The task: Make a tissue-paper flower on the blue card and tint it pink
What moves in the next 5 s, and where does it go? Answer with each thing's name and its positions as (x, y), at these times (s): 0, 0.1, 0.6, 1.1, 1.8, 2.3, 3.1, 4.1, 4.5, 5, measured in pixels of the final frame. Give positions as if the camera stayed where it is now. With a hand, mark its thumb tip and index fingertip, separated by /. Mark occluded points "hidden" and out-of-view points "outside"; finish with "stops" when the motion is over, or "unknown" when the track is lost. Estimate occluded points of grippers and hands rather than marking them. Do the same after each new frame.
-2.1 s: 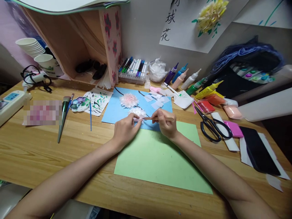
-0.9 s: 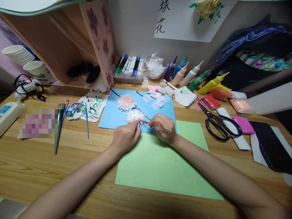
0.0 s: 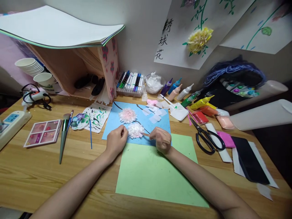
wooden craft stick: (154, 137) (154, 137) (158, 141) (155, 138) (148, 134) (172, 118) (174, 121) (158, 139) (160, 137) (158, 136)
small white tissue square: hidden hidden hidden hidden hidden (155, 120) (159, 121) (142, 141) (148, 139) (147, 139)
left hand: (125, 129)/(125, 136) (125, 129)/(125, 136) (126, 129)/(126, 136) (126, 129)/(126, 136) (126, 130)/(125, 136) (125, 129)/(123, 136) (154, 126)/(151, 120) (142, 144)/(140, 147) (144, 140)/(143, 140) (143, 140)/(143, 139)
right hand: (157, 134)/(150, 140) (155, 132)/(149, 140) (163, 136)/(155, 144) (158, 133)/(151, 141) (145, 131)/(145, 138) (168, 113)/(160, 116) (165, 121)/(169, 122) (162, 131)/(157, 142) (163, 131)/(157, 140) (160, 132)/(154, 139)

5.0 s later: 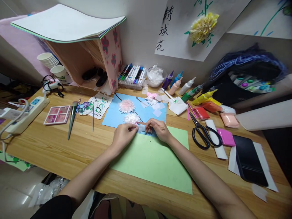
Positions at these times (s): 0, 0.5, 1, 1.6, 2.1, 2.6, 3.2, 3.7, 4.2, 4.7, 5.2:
wooden craft stick: (150, 125) (156, 130) (148, 129) (143, 117) (146, 123) (147, 122) (140, 111) (158, 115) (147, 123) (146, 128) (143, 127)
small white tissue square: (141, 128) (137, 122) (136, 123) (137, 121) hidden hidden hidden hidden hidden hidden hidden
small white tissue square: hidden hidden hidden hidden hidden hidden hidden hidden (138, 122) (132, 133) (133, 134)
left hand: (137, 128)/(138, 128) (135, 124)/(134, 128) (136, 124)/(134, 127) (112, 112)/(115, 113) (112, 113)/(115, 113) (112, 113)/(115, 113) (115, 114)/(115, 113) (114, 113)/(115, 113) (122, 120)/(125, 116) (130, 131)/(131, 132) (131, 132)/(131, 133)
right hand: (151, 121)/(146, 128) (159, 127)/(152, 136) (148, 128)/(145, 134) (141, 106)/(142, 119) (149, 117)/(147, 128) (149, 114)/(148, 126) (134, 103)/(139, 115) (154, 116)/(156, 115) (143, 127)/(145, 126) (151, 122)/(146, 134) (146, 120)/(142, 131)

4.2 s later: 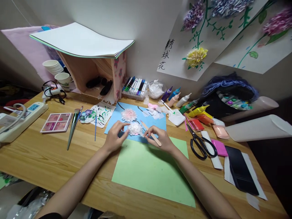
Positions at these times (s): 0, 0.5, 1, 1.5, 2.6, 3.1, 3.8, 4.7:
wooden craft stick: (151, 134) (151, 138) (148, 137) (146, 135) (143, 137) (141, 126) (161, 119) (151, 124)
small white tissue square: (143, 133) (136, 143) (137, 144) (138, 143) (133, 131) (136, 130) hidden hidden
small white tissue square: hidden hidden hidden hidden hidden hidden (155, 118) (138, 129)
left hand: (128, 130)/(130, 126) (135, 141)/(135, 142) (135, 142)/(135, 143) (136, 140)/(136, 142) (133, 131)/(133, 132) (126, 127)/(127, 130) (124, 127)/(126, 130) (133, 133)/(133, 129)
right hand: (147, 137)/(150, 136) (156, 133)/(150, 144) (151, 131)/(146, 142) (150, 129)/(145, 140) (148, 138)/(144, 146) (140, 114)/(141, 129) (155, 120)/(158, 119) (144, 128)/(149, 126)

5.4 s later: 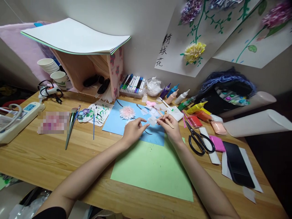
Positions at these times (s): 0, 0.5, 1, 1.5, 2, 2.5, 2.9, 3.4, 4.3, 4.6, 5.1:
wooden craft stick: (166, 119) (168, 118) (171, 117) (145, 138) (140, 136) (136, 129) (143, 120) (150, 111) (149, 132) (145, 138) (141, 134)
small white tissue square: (152, 122) (154, 120) (135, 129) (131, 133) (131, 131) (132, 129) hidden hidden hidden hidden hidden
left hand: (148, 125)/(146, 123) (152, 117)/(150, 121) (136, 130)/(134, 133) (130, 134)/(130, 135) (130, 130)/(130, 131) (123, 126)/(124, 128) (123, 126)/(124, 128) (122, 126)/(124, 127) (134, 134)/(134, 136) (133, 132)/(132, 134) (123, 124)/(125, 126)
right hand: (157, 120)/(163, 120) (160, 120)/(165, 119) (167, 116)/(165, 117) (149, 137)/(146, 146) (140, 137)/(140, 145) (134, 122)/(138, 135) unknown

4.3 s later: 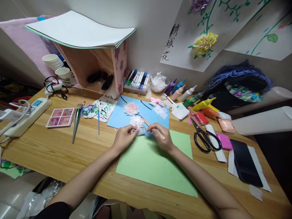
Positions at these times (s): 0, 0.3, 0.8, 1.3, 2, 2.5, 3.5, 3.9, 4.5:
wooden craft stick: (153, 128) (150, 134) (145, 130) (142, 114) (154, 125) (147, 127) (152, 120) (149, 122) (168, 106)
small white tissue square: (141, 131) (139, 128) (140, 127) (138, 123) hidden hidden hidden hidden hidden
left hand: (138, 130)/(138, 132) (137, 128)/(136, 130) (127, 120)/(129, 122) (125, 120)/(126, 118) stops
right hand: (152, 130)/(149, 133) (155, 133)/(152, 142) (149, 130)/(148, 138) (139, 102)/(143, 117) (156, 117)/(157, 130) (149, 125)/(151, 136) (152, 110)/(153, 124) (147, 113)/(150, 126) (161, 101)/(160, 111)

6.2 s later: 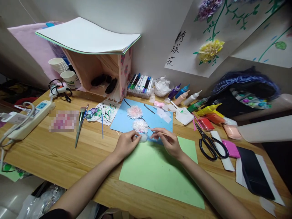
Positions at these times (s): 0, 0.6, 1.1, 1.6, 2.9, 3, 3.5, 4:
wooden craft stick: (161, 134) (151, 139) (150, 135) (147, 122) (179, 143) (163, 144) (148, 137) (145, 124)
small white tissue square: (143, 137) (140, 134) (140, 132) (139, 129) hidden hidden hidden hidden
left hand: (140, 136)/(140, 138) (138, 131)/(136, 133) (134, 127)/(134, 130) (133, 127)/(133, 129) (135, 129)/(133, 130) (133, 128)/(132, 129) (131, 129)/(131, 125) (131, 129)/(131, 126)
right hand: (158, 134)/(151, 133) (149, 139)/(144, 137) (148, 136)/(144, 135) (144, 121)/(144, 126) (172, 139)/(165, 138) (158, 144)/(152, 143) (146, 138)/(142, 136) (143, 123)/(142, 129)

